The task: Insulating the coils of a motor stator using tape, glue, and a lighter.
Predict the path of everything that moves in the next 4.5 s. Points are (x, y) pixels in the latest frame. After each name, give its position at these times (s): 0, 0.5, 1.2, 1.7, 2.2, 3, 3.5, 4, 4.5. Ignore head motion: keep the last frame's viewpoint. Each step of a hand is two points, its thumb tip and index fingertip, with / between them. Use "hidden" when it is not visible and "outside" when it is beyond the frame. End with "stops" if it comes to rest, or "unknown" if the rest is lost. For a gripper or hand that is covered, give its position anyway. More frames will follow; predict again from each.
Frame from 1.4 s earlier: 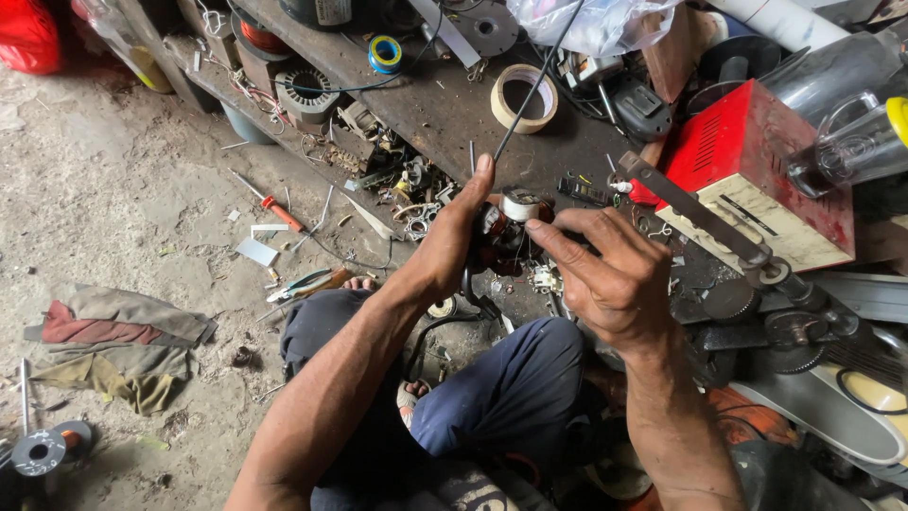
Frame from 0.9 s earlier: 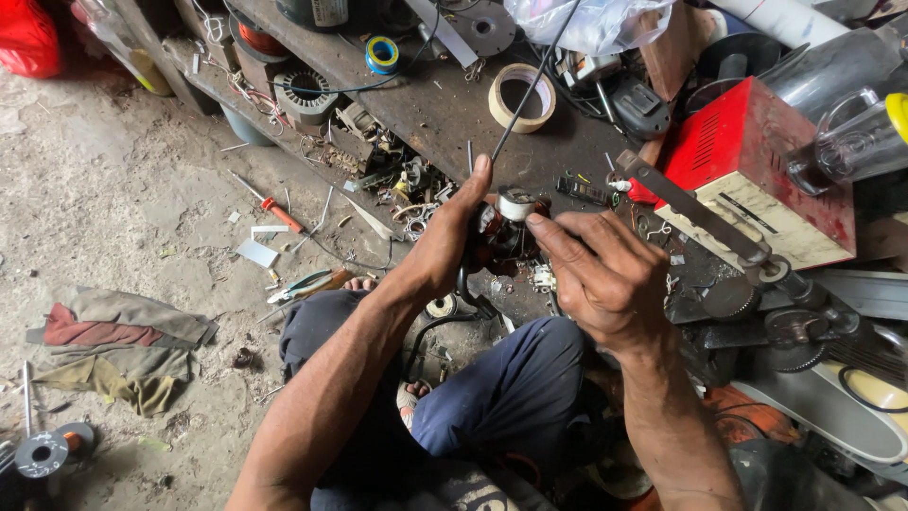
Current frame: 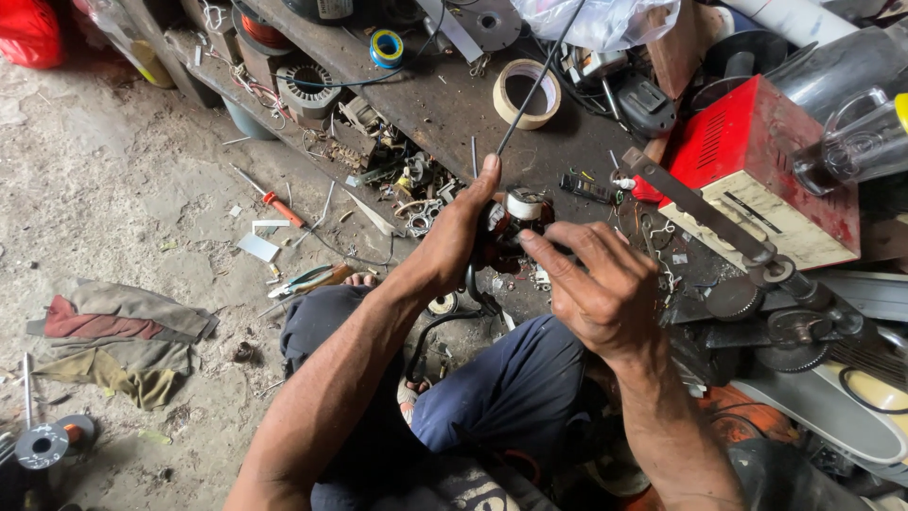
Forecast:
motor stator with copper coils and cable: (512, 230) (514, 232) (514, 233) (511, 231) (515, 215) (525, 234) (506, 234) (529, 239) (518, 239)
thin dark metal tool: hidden hidden hidden (572, 269) (552, 356) (516, 331) (521, 335) (520, 337) (539, 339)
left hand: (506, 155)/(513, 191) (512, 156)/(518, 195) (506, 164)/(527, 211) (493, 163)/(506, 191) (492, 190)/(513, 168) (498, 224)/(500, 178) (477, 201)/(495, 166) (503, 236)/(512, 188) (495, 209)/(513, 183)
right hand: (558, 251)/(523, 234) (553, 237)/(523, 224) (552, 243)/(524, 224) (561, 261)/(522, 255) (523, 366)/(519, 346) (521, 297)/(516, 271) (518, 314)/(518, 266) (524, 303)/(517, 274) (552, 299)/(538, 271)

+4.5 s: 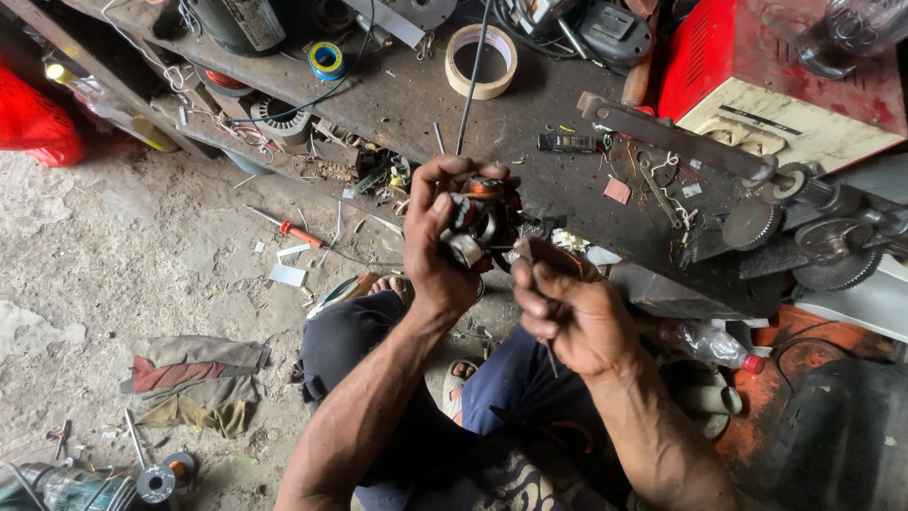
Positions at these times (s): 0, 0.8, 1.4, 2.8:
motor stator with copper coils and cable: (480, 221) (469, 267) (472, 267) (481, 262)
left hand: (443, 198)/(462, 163) (410, 184)/(518, 225) (425, 187)/(521, 226) (418, 190)/(472, 194)
right hand: (542, 271)/(523, 244) (573, 184)/(564, 174) (571, 187)/(566, 182) (487, 268)/(493, 278)

